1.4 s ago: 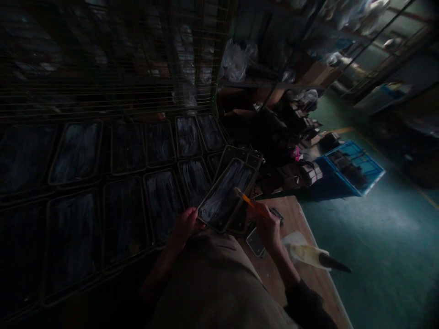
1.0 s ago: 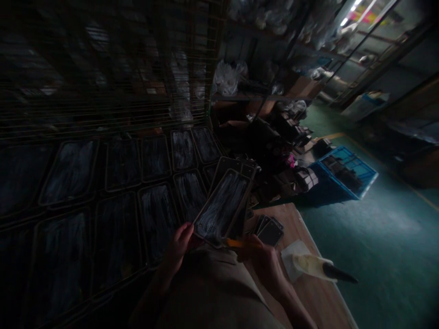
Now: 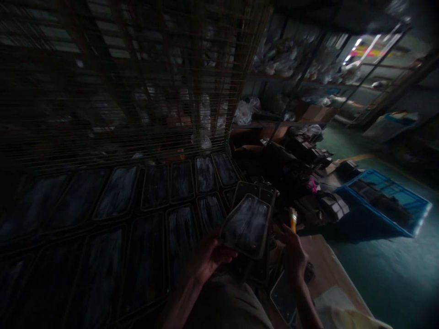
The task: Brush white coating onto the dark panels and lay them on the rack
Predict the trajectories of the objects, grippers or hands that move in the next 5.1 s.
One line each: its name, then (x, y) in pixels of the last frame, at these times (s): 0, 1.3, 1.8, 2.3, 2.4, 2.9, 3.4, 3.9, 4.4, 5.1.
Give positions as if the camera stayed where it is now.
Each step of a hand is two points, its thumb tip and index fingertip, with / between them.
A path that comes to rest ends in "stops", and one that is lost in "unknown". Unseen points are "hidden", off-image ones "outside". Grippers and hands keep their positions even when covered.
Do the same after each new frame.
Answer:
orange-handled brush: (293, 222) (272, 227) (270, 227) (273, 226) (274, 227) (275, 229) (275, 228) (275, 228) (276, 230) (301, 252)
dark rounded rectangular panel: (246, 224) (152, 158) (152, 185) stops
left hand: (221, 238)/(225, 233) (133, 163)/(129, 156) unknown
right hand: (288, 242)/(285, 229) (254, 240)/(256, 230) (258, 243)/(257, 231) (257, 242)/(255, 231) (257, 242)/(256, 232) (259, 244)/(257, 236) (258, 242)/(257, 235) (259, 242)/(258, 235) (259, 242)/(259, 235) (284, 268)/(280, 257)

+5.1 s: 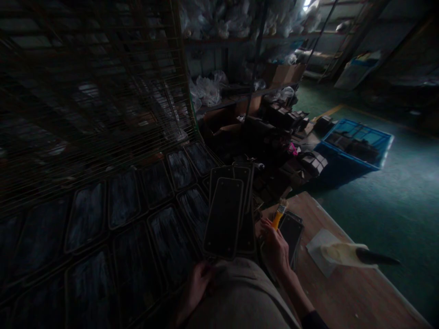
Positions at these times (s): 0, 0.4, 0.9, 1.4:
orange-handled brush: (279, 216) (295, 238) (311, 252) (315, 255)
right hand: (265, 235)/(261, 226) (290, 254)/(283, 244) (307, 261)/(303, 252) (311, 267)/(307, 256)

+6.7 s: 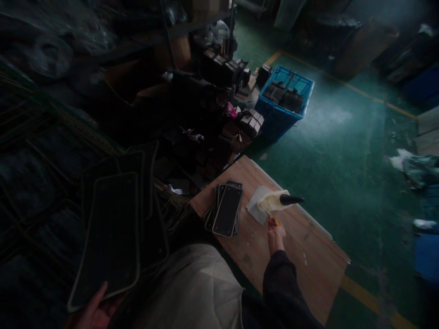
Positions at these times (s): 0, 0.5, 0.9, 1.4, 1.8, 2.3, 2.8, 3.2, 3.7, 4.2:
orange-handled brush: (273, 220) (239, 212) (176, 197) (58, 204) (65, 256) outside (40, 212) (20, 323) (67, 232) (67, 208)
dark rounded rectangular panel: hidden (104, 236) (100, 240) (94, 245) (78, 252) (80, 249) (93, 244) (87, 244) (96, 241) (100, 241)

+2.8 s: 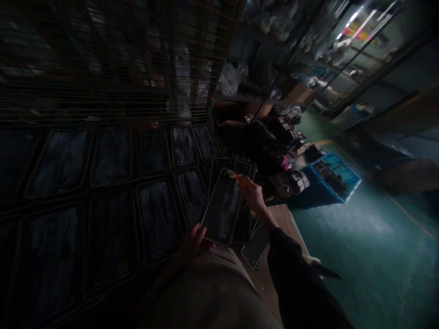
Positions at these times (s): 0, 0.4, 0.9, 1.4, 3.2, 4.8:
orange-handled brush: (237, 177) (220, 225) (244, 194) (240, 181) (270, 205) (255, 198)
dark rounded rectangular panel: (222, 206) (224, 204) (224, 205) (223, 206) (227, 200) (152, 151)
left hand: (207, 228)/(202, 222) (203, 223)/(205, 224) (206, 226)/(205, 224) (205, 227)/(203, 225) (211, 224)/(213, 223) unknown
right hand: (241, 184)/(238, 180) (231, 233)/(224, 229) (253, 197)/(248, 195) (243, 190)/(238, 186) (262, 222)/(257, 213) (244, 212)/(240, 202)

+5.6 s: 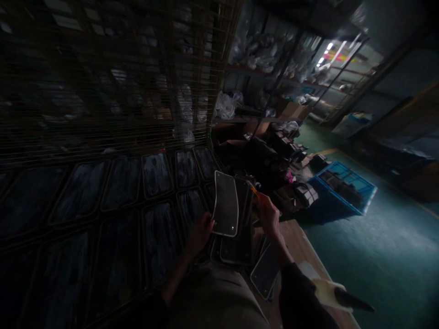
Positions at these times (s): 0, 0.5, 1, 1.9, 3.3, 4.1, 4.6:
orange-handled brush: (254, 189) (251, 199) (245, 216) (246, 215) (229, 223) (241, 188) (250, 239)
dark rounded rectangular panel: (226, 204) (231, 218) (231, 218) (231, 217) stops
left hand: (213, 221)/(212, 222) (217, 236)/(212, 235) (218, 240)/(211, 241) (217, 240)/(211, 241) (217, 239)/(211, 241) stops
right hand: (259, 201)/(256, 194) (255, 205)/(251, 201) (249, 223)/(245, 221) (249, 221)/(245, 219) (237, 225)/(232, 223) (247, 194)/(241, 191) (260, 237)/(252, 237)

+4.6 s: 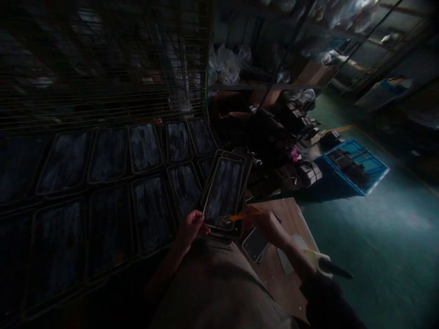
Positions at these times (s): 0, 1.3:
orange-handled brush: (237, 218) (246, 176)
right hand: (247, 217)/(239, 216) (254, 177)/(250, 176)

